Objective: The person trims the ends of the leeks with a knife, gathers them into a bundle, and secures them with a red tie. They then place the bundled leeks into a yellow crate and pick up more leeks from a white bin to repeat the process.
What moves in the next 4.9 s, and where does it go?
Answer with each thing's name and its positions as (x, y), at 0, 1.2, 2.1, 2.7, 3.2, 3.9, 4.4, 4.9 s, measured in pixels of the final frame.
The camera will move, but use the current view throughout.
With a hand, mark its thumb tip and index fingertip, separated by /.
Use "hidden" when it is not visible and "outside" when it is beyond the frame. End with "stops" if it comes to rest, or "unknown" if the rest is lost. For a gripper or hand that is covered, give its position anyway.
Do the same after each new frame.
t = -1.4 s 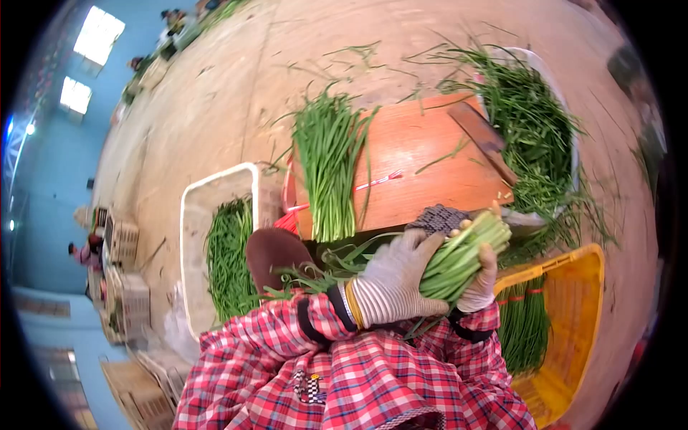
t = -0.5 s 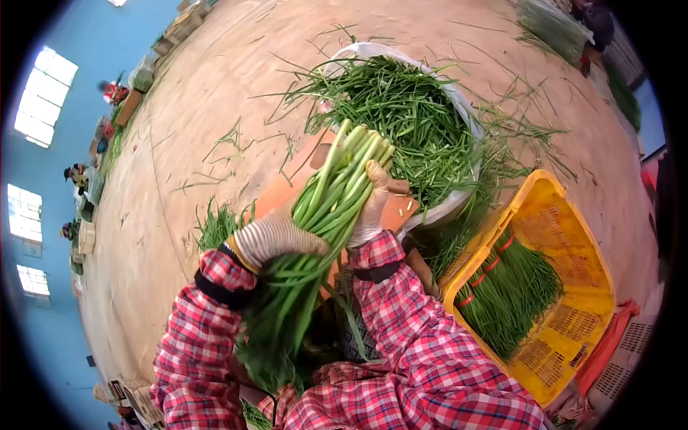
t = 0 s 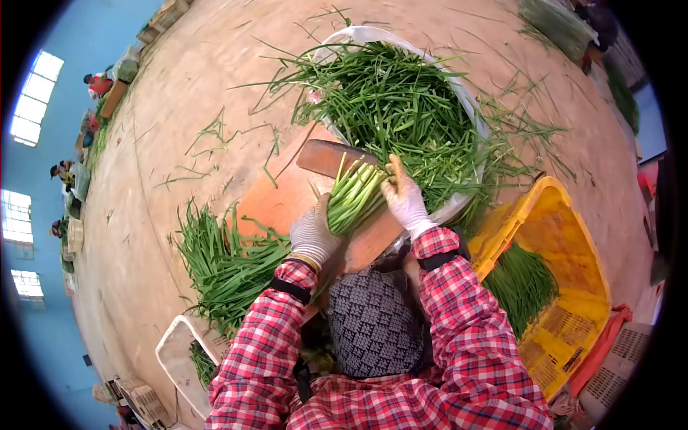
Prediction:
bunch of green leeks: (301, 239) (294, 224) (293, 230) (292, 232) (294, 230) (289, 235) (280, 253) (256, 288)
rusty cleaver knife: (342, 160) (446, 161) (376, 171) (364, 182) (366, 179) (381, 116) (294, 144) (285, 160)
left hand: (348, 225)/(325, 193) (363, 223)/(335, 172) (358, 214)/(338, 182) (357, 212)/(336, 182) (354, 207)/(340, 187) (359, 216)/(342, 184) (335, 303)/(336, 298) (294, 296)/(306, 282)
right hand: (387, 180)/(395, 152) (445, 230)/(451, 207) (421, 214)/(424, 194) (419, 229)/(424, 212) (407, 216)/(412, 201) (407, 161)/(401, 129) (303, 193)/(304, 157) (299, 270)/(285, 236)

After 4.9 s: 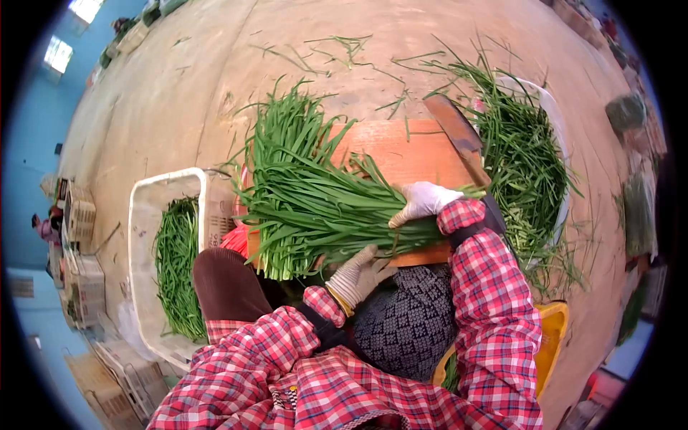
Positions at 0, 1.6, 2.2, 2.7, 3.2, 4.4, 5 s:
bunch of green leeks: (344, 210) (444, 256) (448, 274) (373, 344) (276, 382) (215, 226) (228, 213)
left hand: (372, 245)/(384, 239) (422, 286)/(428, 261) (410, 326)/(447, 202) (318, 186)/(366, 135) (120, 301)/(203, 181) (110, 165)/(131, 144) (129, 167)/(145, 150)
right hand: (395, 225)/(393, 186) (387, 286)/(398, 267) (442, 234)/(458, 187) (324, 426)/(362, 259) unknown

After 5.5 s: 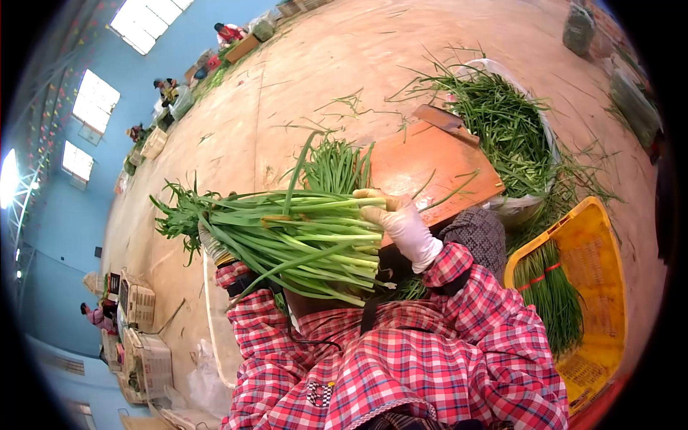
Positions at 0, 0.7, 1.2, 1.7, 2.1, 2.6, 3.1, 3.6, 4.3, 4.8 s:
bunch of green leeks: (282, 234) (284, 236) (267, 232) (273, 237) (261, 227) (258, 221) (257, 223) (263, 229) (267, 231) (267, 238)
left hand: (203, 208)/(212, 194) (204, 223)/(213, 213) (202, 233)/(210, 223) (196, 242)/(206, 230) (198, 241)/(208, 228) (196, 236)/(207, 222) (195, 246)/(206, 232) (197, 249)/(208, 235) (204, 249)/(215, 234) (204, 248)/(215, 233)
right hand: (363, 212)/(356, 201) (365, 228)/(364, 210) (405, 228)/(409, 188) (374, 231)/(377, 224) (444, 201)/(447, 168) (435, 171)/(432, 161) (330, 306)/(327, 299) (376, 232)/(371, 229) (423, 191)/(417, 192) (453, 178)/(447, 179)

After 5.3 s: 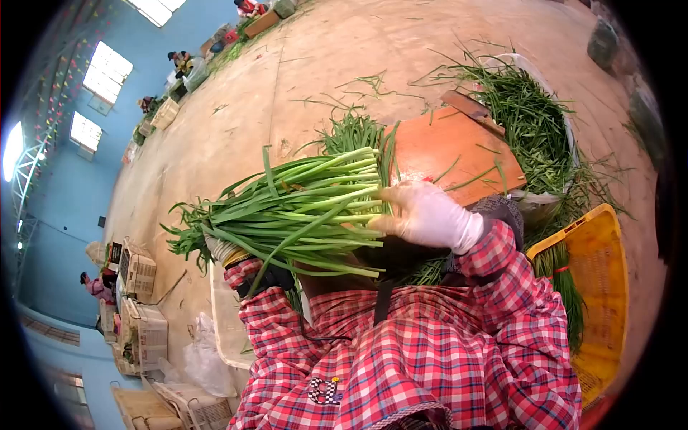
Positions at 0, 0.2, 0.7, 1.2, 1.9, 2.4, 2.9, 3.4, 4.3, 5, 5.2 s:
bunch of green leeks: (285, 215) (286, 215) (289, 217) (289, 218) (293, 222) (288, 224) (290, 226) (305, 218) (293, 227) (302, 226) (301, 228)
left hand: (212, 212)/(216, 194) (204, 212)/(216, 195) (205, 213)/(216, 197) (208, 206)/(220, 192) (214, 211)/(223, 196) (214, 197)/(228, 183) (215, 197)/(229, 184) (240, 186)/(256, 171) (217, 209)/(226, 201) (224, 214)/(234, 201) (226, 213)/(236, 196)
right hand: (376, 219)/(375, 195) (378, 224)/(378, 204) (394, 223)/(375, 209) (349, 229)/(348, 216) (479, 209)/(478, 213) (345, 199)/(327, 190) (367, 213)/(354, 210) (386, 73)/(358, 38) (372, 211)/(374, 204) (438, 168)/(444, 185) (547, 113)/(543, 124)

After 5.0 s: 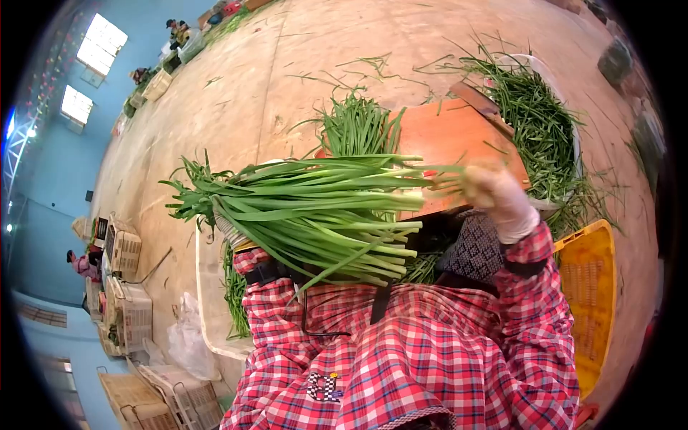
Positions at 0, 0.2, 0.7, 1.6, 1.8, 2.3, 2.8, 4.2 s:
bunch of green leeks: (301, 210) (299, 211) (294, 193) (492, 130) (507, 150) (471, 175) (345, 150) (361, 161)
left hand: (217, 193)/(229, 180) (219, 192)/(231, 174) (204, 179)/(216, 160) (545, 47)/(518, 51) (486, 41)/(480, 15) (407, 195)/(432, 170) (355, 185)/(317, 159) (380, 205)/(339, 178)
right hand: (466, 167)/(469, 185) (571, 127)/(565, 136) (392, 205)/(384, 195) (473, 121)/(472, 96) (523, 135)/(501, 123) (499, 135)/(472, 125) (339, 111)/(330, 117) (440, 186)/(438, 172)

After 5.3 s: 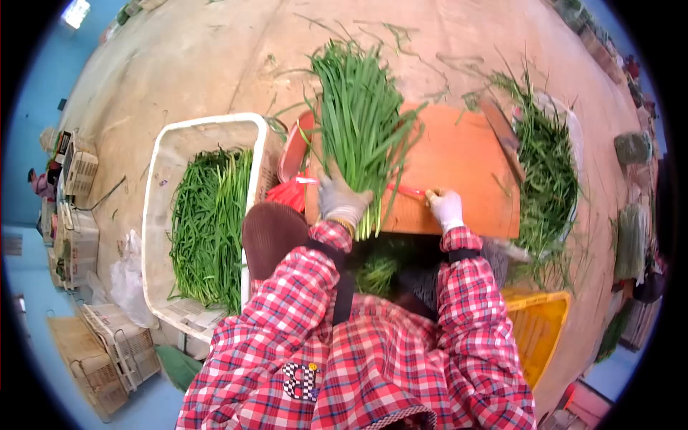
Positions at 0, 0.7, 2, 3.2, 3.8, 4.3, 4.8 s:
bunch of green leeks: (360, 134) (358, 137) (347, 123) (347, 135) (351, 128) stops
red tie strip: (389, 187) (389, 186) (306, 182) hidden (314, 182) stops
left hand: (368, 190)/(326, 153) (367, 186)/(317, 151) (356, 188)/(323, 166) (306, 151)/(310, 154) (290, 97)/(291, 111) (307, 130)/(305, 133) (264, 120)/(267, 108)
right hand: (427, 189)/(429, 193) (420, 212)/(417, 213) (343, 191)/(339, 186) (346, 183)/(340, 177) stops

